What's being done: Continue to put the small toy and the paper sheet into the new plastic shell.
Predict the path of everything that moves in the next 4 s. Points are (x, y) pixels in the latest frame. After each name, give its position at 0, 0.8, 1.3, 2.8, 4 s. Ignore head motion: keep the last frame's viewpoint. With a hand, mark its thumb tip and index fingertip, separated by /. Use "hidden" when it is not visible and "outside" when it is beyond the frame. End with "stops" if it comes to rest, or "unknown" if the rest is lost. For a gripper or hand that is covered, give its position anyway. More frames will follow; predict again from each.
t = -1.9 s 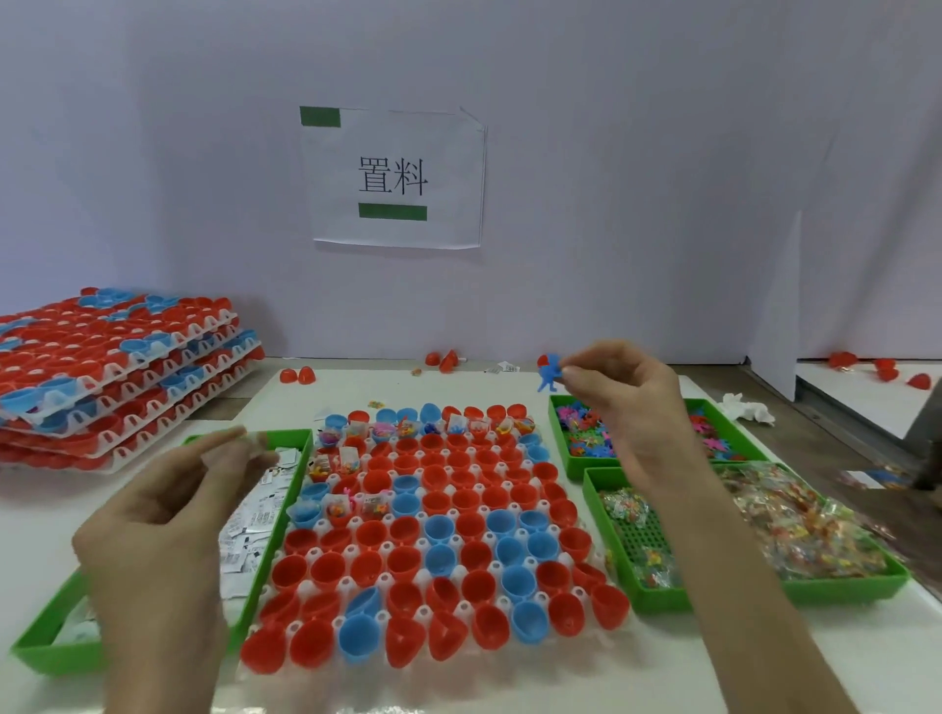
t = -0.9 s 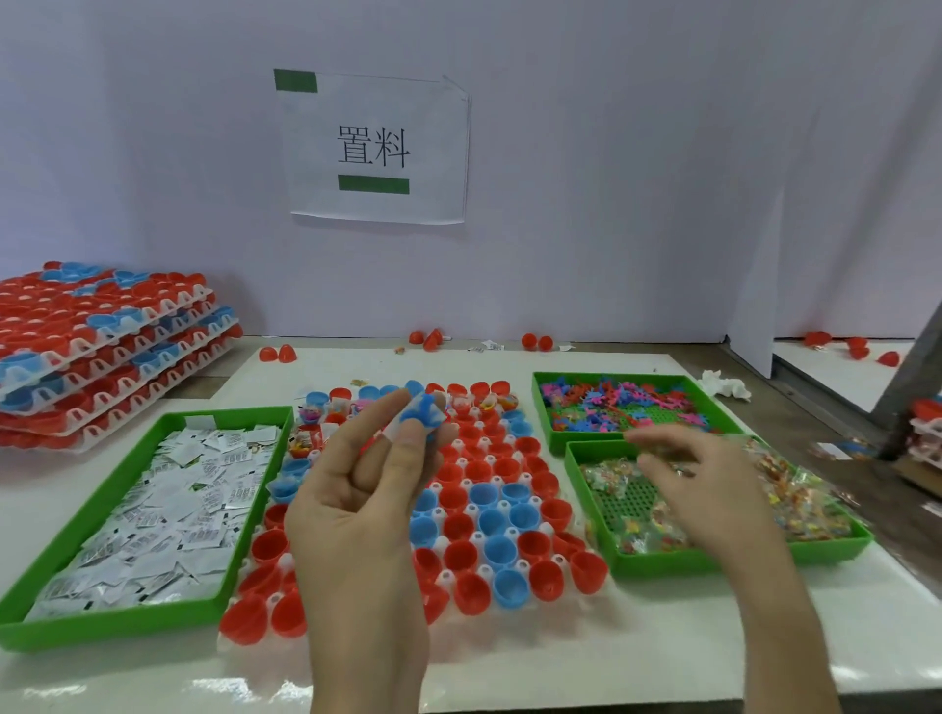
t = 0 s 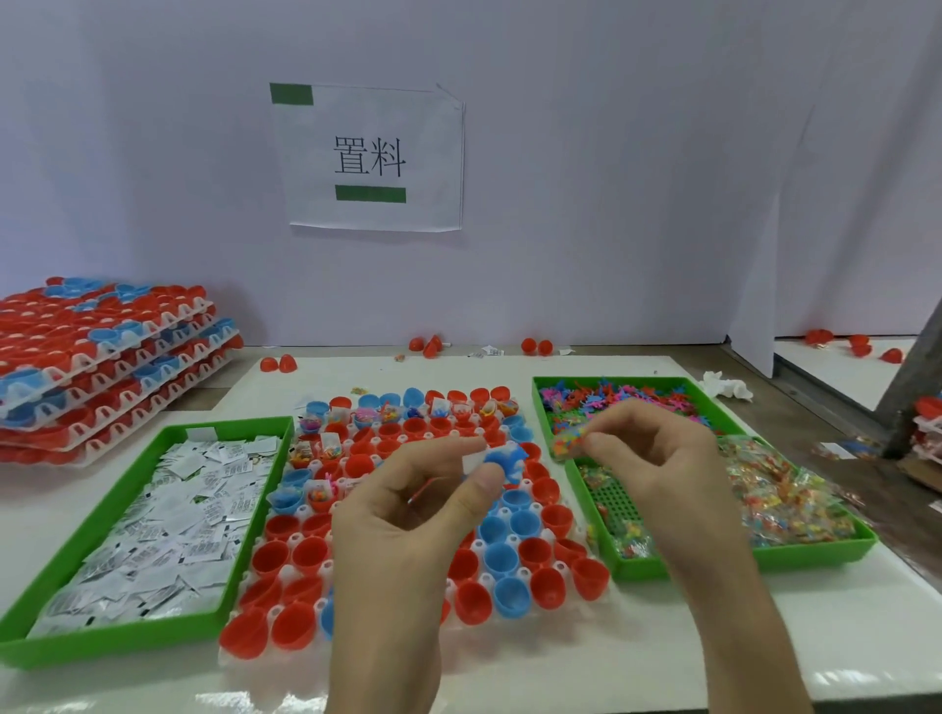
small blue plastic toy: (506, 459) (487, 512) (344, 470) (358, 445) (358, 445)
small white paper sheet: (478, 462) (467, 507) (320, 472) hidden hidden
clear packet of colorful pieces: (568, 445) (480, 495) hidden hidden hidden
left hand: (509, 483)/(490, 438) (488, 528)/(480, 504) (321, 497)/(327, 472) (199, 522)/(199, 530) (333, 413)/(331, 387)
right hand: (574, 440)/(572, 443) (488, 520)/(475, 493) (339, 482)/(325, 456) (534, 395)/(536, 395) (576, 366)/(576, 338)

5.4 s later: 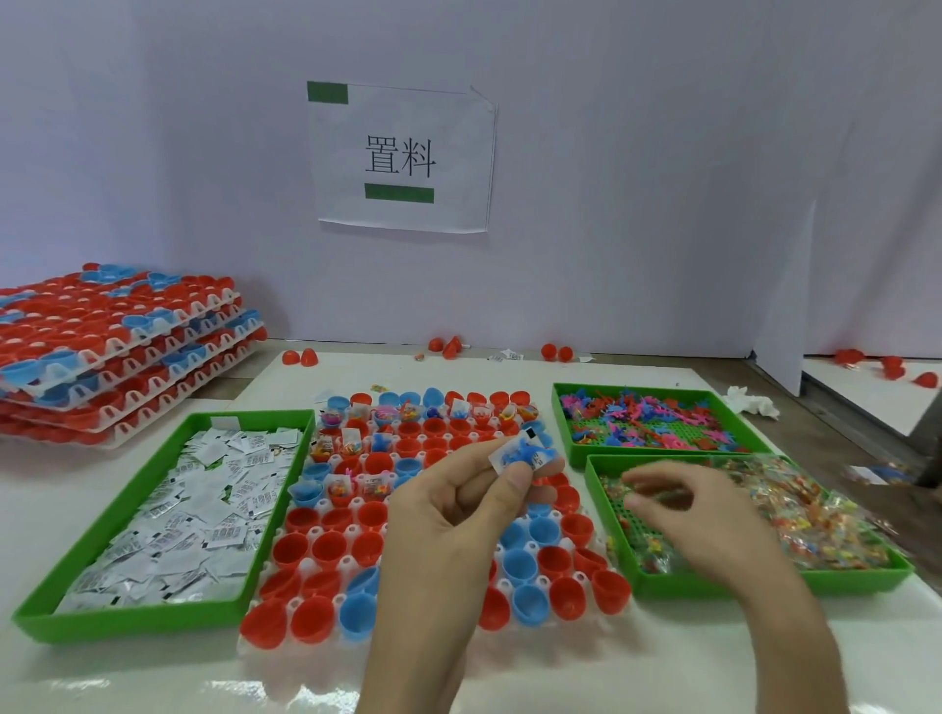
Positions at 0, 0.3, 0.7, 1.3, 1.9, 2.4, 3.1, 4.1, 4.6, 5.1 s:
small blue plastic toy: (520, 455) (522, 456) (538, 469) (507, 470) (445, 410) (427, 425) (404, 444) stops
small white paper sheet: (523, 449) (525, 452) (538, 466) (508, 467) (451, 405) hidden hidden hidden hidden hidden
clear packet of colorful pieces: hidden (621, 502) (561, 444) hidden hidden hidden hidden hidden hidden hidden
small blue plastic toy: hidden hidden hidden hidden hidden hidden hidden (577, 355) (593, 440) (525, 495)
small white paper sheet: hidden hidden hidden hidden hidden hidden (263, 486) (281, 386) (503, 443) (521, 462)
left hand: (531, 468)/(540, 434) (531, 475)/(539, 438) (544, 479)/(530, 408) (473, 491)/(472, 448) (262, 502)/(269, 491) (261, 499)/(267, 483) (259, 493)/(252, 493) (282, 382)/(289, 386) (510, 456)/(499, 424) (520, 472)/(565, 469)
right hand: (617, 499)/(612, 476) (620, 508)/(613, 496) (570, 447)/(563, 418) (515, 476)/(511, 438) (448, 409)/(439, 394) (413, 434)/(393, 430) (581, 428)/(579, 431) (599, 336)/(603, 316) (603, 409)/(611, 381) (526, 465)/(536, 438)

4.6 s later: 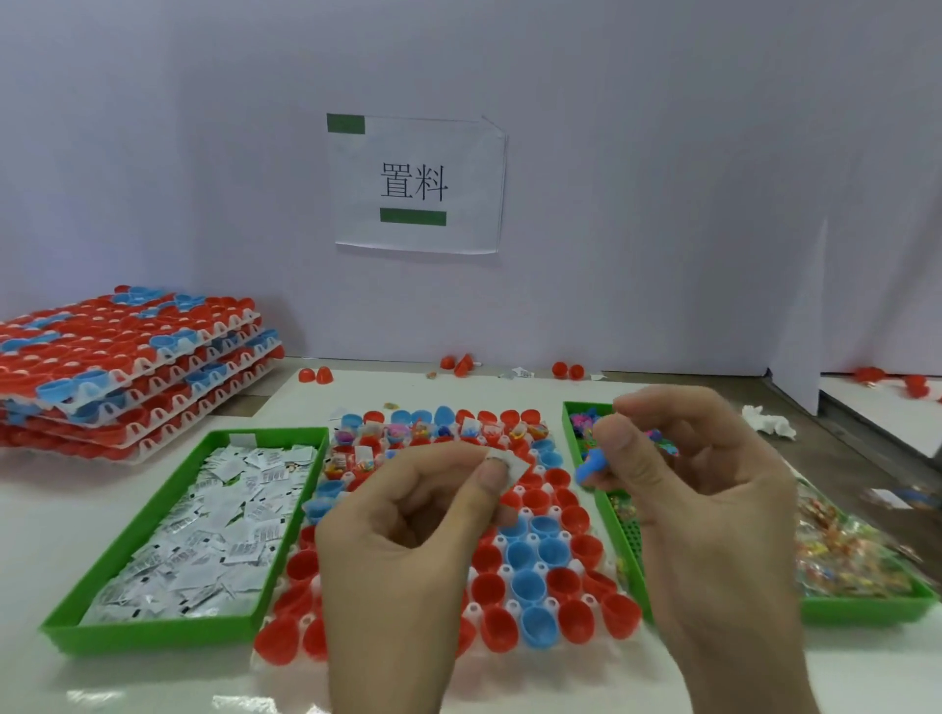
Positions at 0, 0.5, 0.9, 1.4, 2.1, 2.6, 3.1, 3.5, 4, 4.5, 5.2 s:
small blue plastic toy: (592, 465) (529, 516) (537, 513) (536, 507) (519, 509) (520, 516) (531, 551) (531, 542) (496, 537) (426, 511) (437, 462)
small white paper sheet: (506, 467) (525, 484) (530, 517) (535, 510) (518, 514) (520, 514) (531, 544) (517, 540) (481, 538) (418, 518) (435, 478)
clear packet of colorful pieces: hidden hidden hidden hidden (639, 511) (529, 481) (518, 538) (532, 528) hidden hidden hidden
left hand: (514, 479)/(503, 448) (524, 494)/(567, 492) (559, 541)/(570, 490) (547, 544)/(556, 499) (533, 547)/(540, 505) (534, 556)/(528, 477) (566, 581)/(532, 526) (537, 564)/(532, 536) (486, 541)/(500, 518) (409, 537)/(413, 520) (281, 510)/(273, 494)
right hand: (600, 436)/(609, 408) (528, 489)/(539, 462) (524, 478)/(534, 462) (637, 562)/(619, 532) (643, 510)/(639, 499) (538, 491)/(543, 472) (521, 567)/(515, 517) (537, 557)/(518, 520) (493, 549)/(480, 518) (437, 518)/(429, 500) (441, 458)/(431, 460)

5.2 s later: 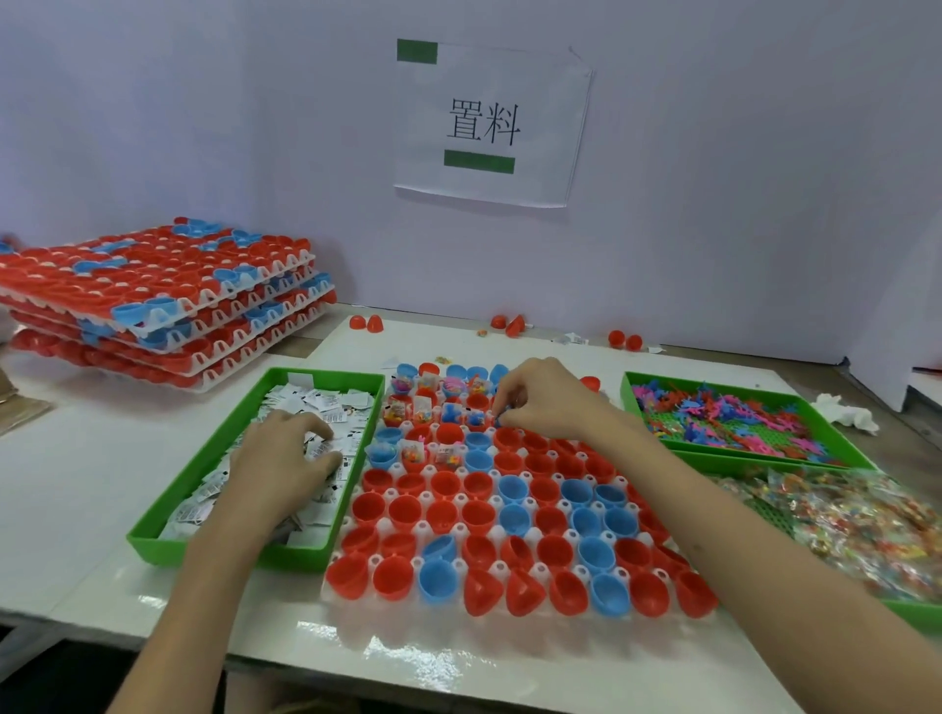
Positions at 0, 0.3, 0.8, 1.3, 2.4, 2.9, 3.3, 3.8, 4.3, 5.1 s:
small white paper sheet: (514, 435) (510, 426) (505, 416) stops
small pink plastic toy: hidden hidden hidden hidden hidden hidden (657, 351) (638, 381) (608, 428) (600, 437)
small white paper sheet: hidden hidden hidden hidden (318, 436) (399, 327) (509, 391) (632, 402) (603, 429) (595, 441)
left hand: (342, 452)/(333, 435) (343, 454)/(334, 438) (338, 441)/(338, 447) (327, 429)/(330, 408) (333, 420)/(337, 426) (405, 328)/(399, 307) (511, 378)/(514, 361) unknown
right hand: (502, 416)/(491, 417) (504, 412)/(491, 414) (665, 421)/(663, 418) (693, 426)/(706, 441) (720, 436)/(705, 436) (706, 421)/(694, 422) (662, 355)/(662, 337) (644, 442)/(653, 422) (653, 454)/(654, 404) (735, 482)/(738, 473)

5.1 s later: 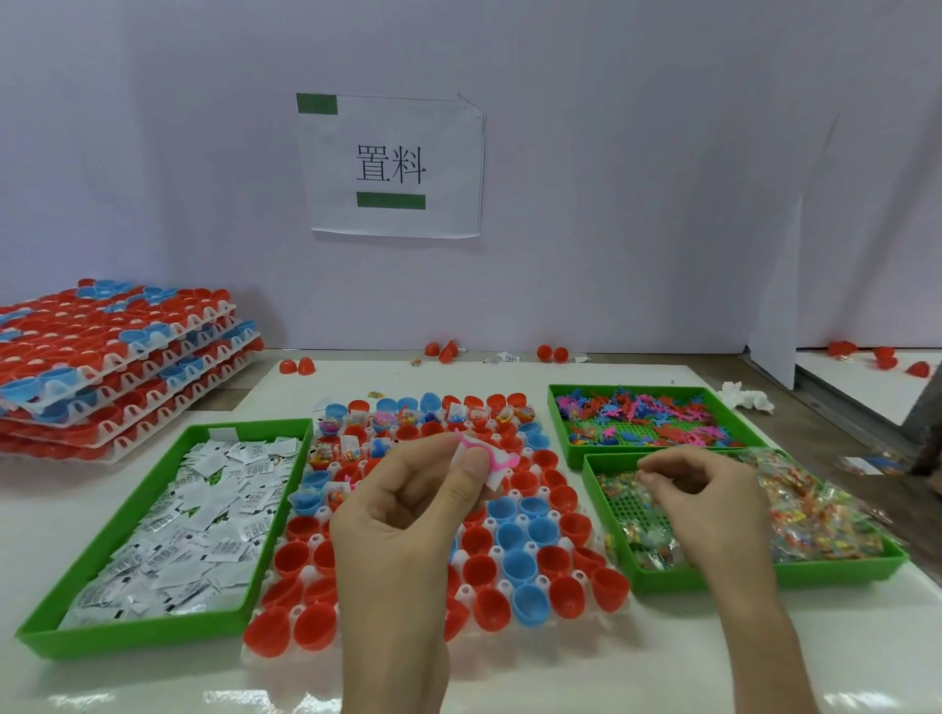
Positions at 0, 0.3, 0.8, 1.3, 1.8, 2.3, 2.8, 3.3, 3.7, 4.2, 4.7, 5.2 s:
small pink plastic toy: (493, 455) (506, 464) (510, 488) (528, 579) (494, 489) (423, 523) (466, 426) (460, 437) (455, 445) stops
small white paper sheet: (489, 459) (499, 463) (500, 487) (510, 543) (490, 481) (429, 518) (468, 423) (460, 434) (454, 443) stops
clear packet of colorful pieces: (636, 480) (592, 434) (507, 461) hidden hidden hidden hidden hidden hidden hidden hidden hidden
small pink plastic toy: hidden hidden hidden hidden hidden hidden hidden hidden hidden hidden (566, 423) (541, 452)
small white paper sheet: hidden hidden hidden hidden hidden hidden hidden hidden hidden (213, 448) (476, 444) (528, 452)
left hand: (489, 461)/(472, 424) (504, 466)/(490, 435) (527, 490)/(503, 438) (544, 551)/(521, 490) (512, 500)/(505, 476) (449, 536)/(406, 423) (266, 513)/(268, 488) (272, 508)/(275, 496) (264, 504)/(268, 509) (218, 444)/(224, 434) (477, 446)/(475, 422) (534, 456)/(550, 437)
right hand: (639, 476)/(637, 468) (600, 424)/(612, 402) (515, 464)/(517, 445) (502, 548)/(503, 525) (501, 470)/(504, 453) (423, 525)/(420, 518) (464, 420)/(462, 417) (457, 440)/(447, 443) (567, 409)/(566, 405) (628, 409)/(616, 401) (570, 437)/(562, 404) (545, 469)/(537, 445)

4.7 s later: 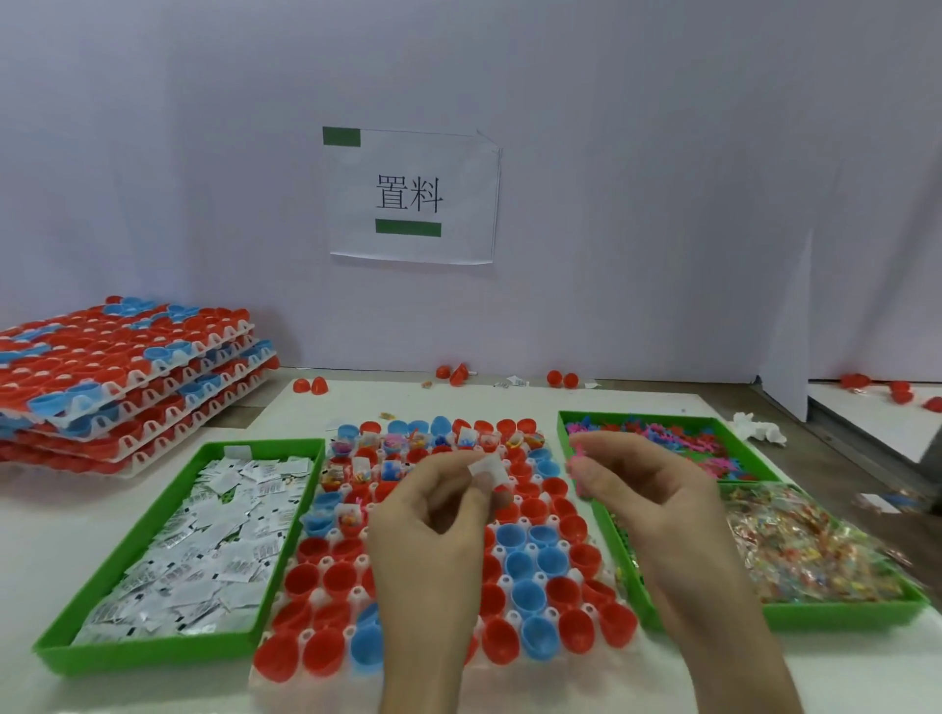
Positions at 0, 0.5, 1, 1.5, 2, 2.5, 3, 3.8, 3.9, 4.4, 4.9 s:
small pink plastic toy: (578, 455) (554, 483) (526, 492) (529, 490) (550, 506) (524, 508) (531, 518) (541, 534) (549, 486) (498, 457) (494, 475)
small white paper sheet: (489, 473) (540, 483) (525, 492) (526, 490) (549, 506) (521, 508) (520, 486) (538, 521) (546, 475) (490, 443) (491, 466)
clear packet of colorful pieces: hidden hidden hidden hidden (596, 473) (521, 483) hidden hidden hidden hidden hidden
left hand: (490, 475)/(489, 451) (546, 487)/(562, 469) (537, 497)/(553, 490) (536, 492)/(552, 493) (561, 513)/(574, 510) (538, 513)/(513, 459) (536, 497)/(536, 479) (491, 552)/(506, 517) (398, 517)/(414, 497) (276, 551)/(278, 530) (273, 548)/(276, 542)
right hand: (583, 469)/(575, 436) (558, 501)/(550, 476) (613, 500)/(608, 472) (635, 560)/(616, 542) (595, 476)/(610, 453) (536, 488)/(527, 468) (527, 486)/(523, 467) (540, 526)/(534, 498) (543, 476)/(542, 448) (483, 436)/(484, 431) (482, 461)/(482, 457)

